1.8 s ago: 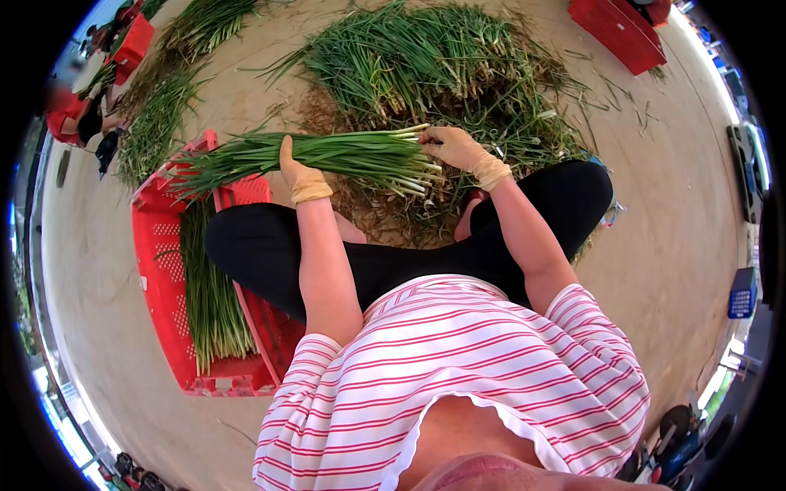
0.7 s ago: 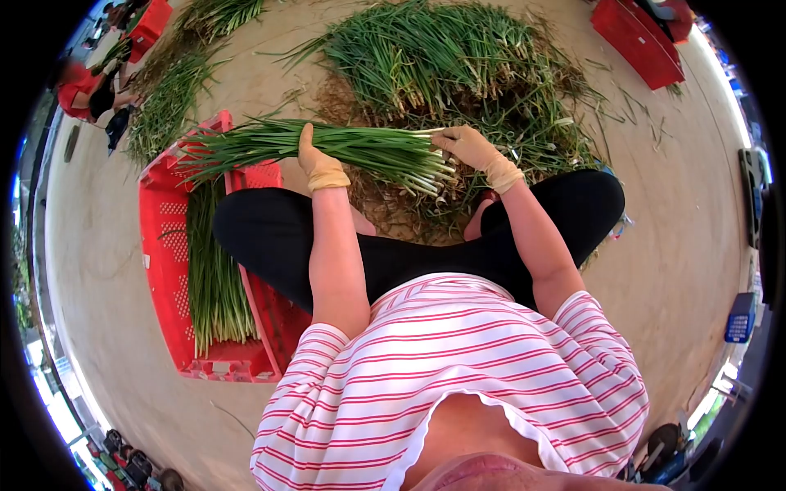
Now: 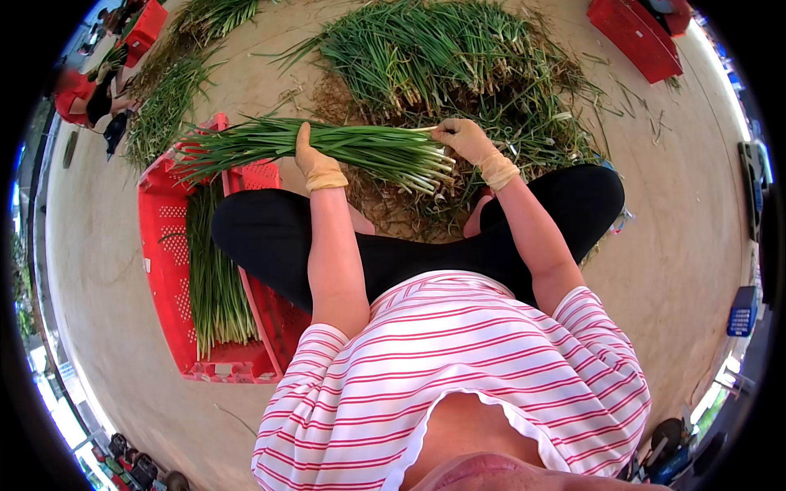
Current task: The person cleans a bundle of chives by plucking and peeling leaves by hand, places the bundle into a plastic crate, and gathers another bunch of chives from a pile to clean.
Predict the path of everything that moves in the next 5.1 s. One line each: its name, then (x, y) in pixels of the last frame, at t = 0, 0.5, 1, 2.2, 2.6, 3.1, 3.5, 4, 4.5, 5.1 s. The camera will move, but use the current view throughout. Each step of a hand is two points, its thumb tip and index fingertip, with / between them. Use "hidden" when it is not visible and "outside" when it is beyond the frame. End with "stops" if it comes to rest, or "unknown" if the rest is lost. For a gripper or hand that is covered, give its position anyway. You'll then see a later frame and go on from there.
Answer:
bundle of green chives: (324, 144) (329, 145) (329, 146) (359, 111) (357, 104) (382, 105) (395, 106) (410, 111) (409, 122) (413, 127)
left hand: (303, 124)/(309, 122) (309, 124)/(318, 124) (309, 125)/(315, 125) (388, 122)/(382, 110) (388, 123)/(378, 112) (408, 138)/(398, 124) (416, 147)/(412, 138) (429, 160)/(426, 149) (424, 167)/(430, 152) (428, 177)/(435, 157)
right hand: (433, 136)/(435, 138) (418, 158)/(420, 146) (429, 150)/(432, 140) (390, 177)/(390, 140) (396, 114)/(408, 107) (415, 103)/(420, 98) (472, 47)/(465, 53) (448, 75)/(448, 60) (529, 38)/(520, 36) (440, 81)/(436, 82)

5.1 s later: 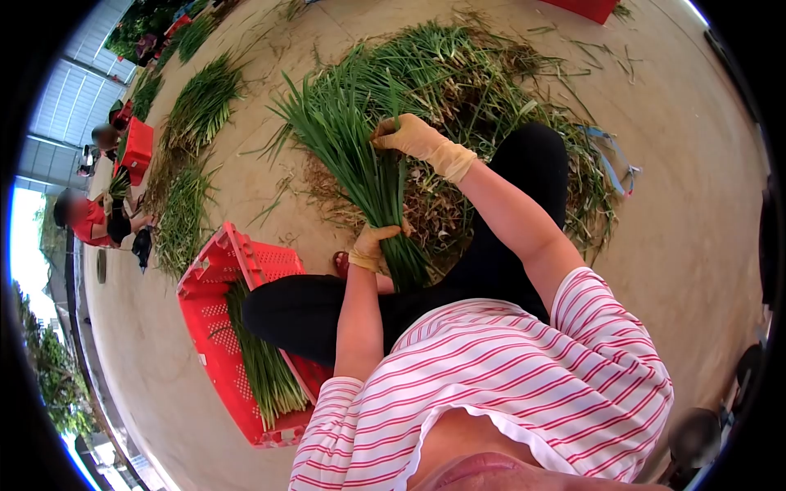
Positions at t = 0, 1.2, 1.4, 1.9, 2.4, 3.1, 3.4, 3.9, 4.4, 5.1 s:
bundle of green chives: (373, 190) (391, 187) (391, 188) (390, 189) (390, 188) (391, 188) (391, 189) (394, 187) (397, 185) (412, 192)
left hand: (400, 230)/(405, 207) (412, 238)/(417, 219) stops
right hand: (374, 144)/(374, 144) (398, 88)/(398, 86) (390, 105)/(390, 106) (392, 107)/(386, 108) (391, 104)/(385, 101) (388, 109)/(389, 108) (389, 111)/(392, 108) (397, 99)/(391, 103) (413, 81)/(406, 86) (402, 84)/(396, 75)

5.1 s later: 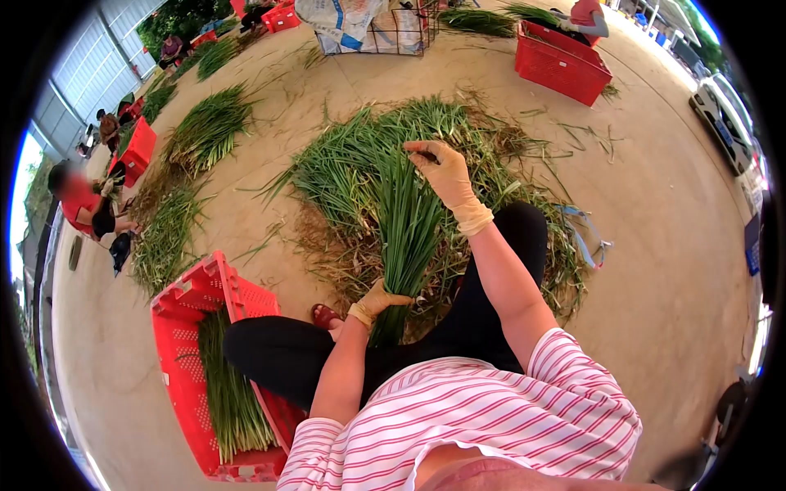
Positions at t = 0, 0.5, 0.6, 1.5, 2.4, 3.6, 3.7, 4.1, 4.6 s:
bundle of green chives: (404, 254) (402, 251) (402, 251) (317, 252) (364, 261) (377, 214) (376, 213) (369, 223) (370, 228)
left hand: (414, 300)/(417, 281) (410, 298)/(412, 282) (411, 299)/(413, 282) (355, 267)/(343, 264) (382, 268)/(370, 258) unknown
right hand: (414, 157)/(410, 148) (442, 159)/(445, 156) (487, 143)/(476, 148) (349, 296)/(352, 270) (358, 282)/(357, 260) (366, 262)/(366, 257) (366, 262)/(367, 258) (366, 267)/(365, 263) (364, 272)/(364, 266)

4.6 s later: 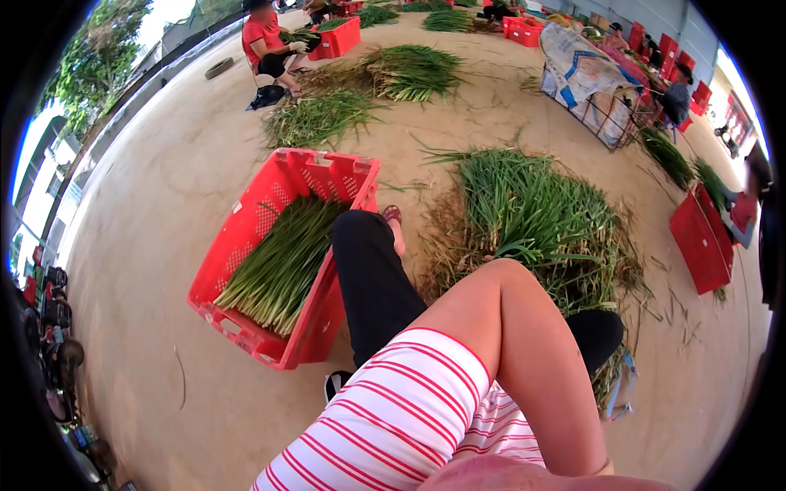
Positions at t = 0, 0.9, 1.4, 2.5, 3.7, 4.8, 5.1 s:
bundle of green chives: (516, 243) (512, 250) (509, 257) (508, 257) (491, 264) (498, 219) (507, 233)
right hand: (486, 269)/(488, 265) (481, 270)/(483, 265) (480, 270)/(482, 262) (477, 271)/(482, 263) (464, 282)/(467, 272) (542, 218)/(541, 212) (573, 194)/(573, 185)

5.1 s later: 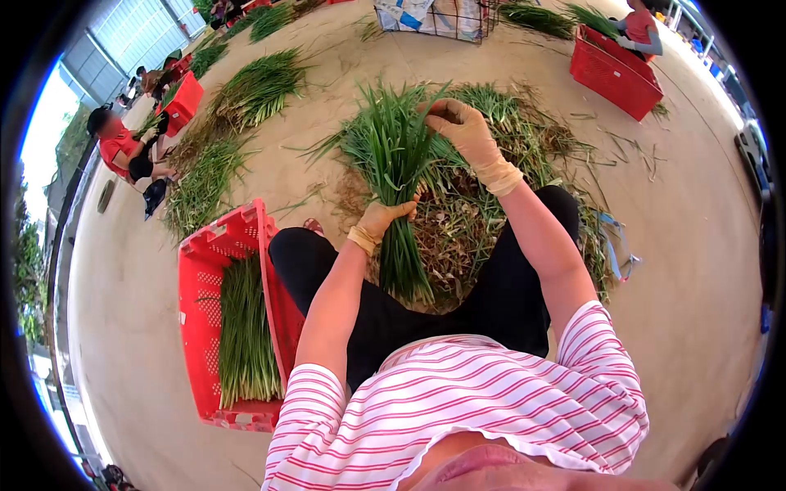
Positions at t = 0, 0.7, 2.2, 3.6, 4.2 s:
left hand: (413, 203)/(416, 199) (414, 215)/(417, 209) (402, 202)/(400, 197) stops
right hand: (429, 118)/(425, 110) (487, 93)/(482, 93) (434, 141)/(432, 144) (429, 156)/(425, 148) (421, 157)/(414, 152)

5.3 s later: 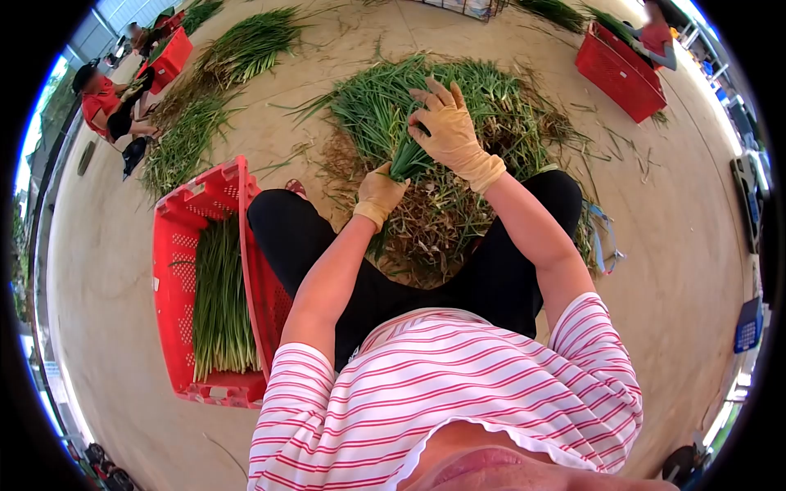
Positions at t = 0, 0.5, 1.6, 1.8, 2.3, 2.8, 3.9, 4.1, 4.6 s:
bundle of green chives: (398, 166) (397, 159) (395, 156) (394, 157) (394, 159) (397, 160) (406, 159) (408, 161) (416, 166)
left hand: (408, 174)/(397, 161) (409, 168)/(408, 162) (412, 172)/(412, 165) (410, 170)/(411, 164) (411, 173)/(411, 166) (414, 175)/(414, 166) (418, 181)/(417, 171) (419, 184)/(419, 175) (421, 188)/(420, 178)
right hand: (417, 122)/(418, 121) (405, 124)/(423, 128) (414, 114)/(420, 110) (416, 115)/(420, 113) (420, 115)/(421, 114) (438, 99)/(431, 102) (457, 84)/(454, 73) (455, 84)/(451, 80) (462, 85)/(458, 83)

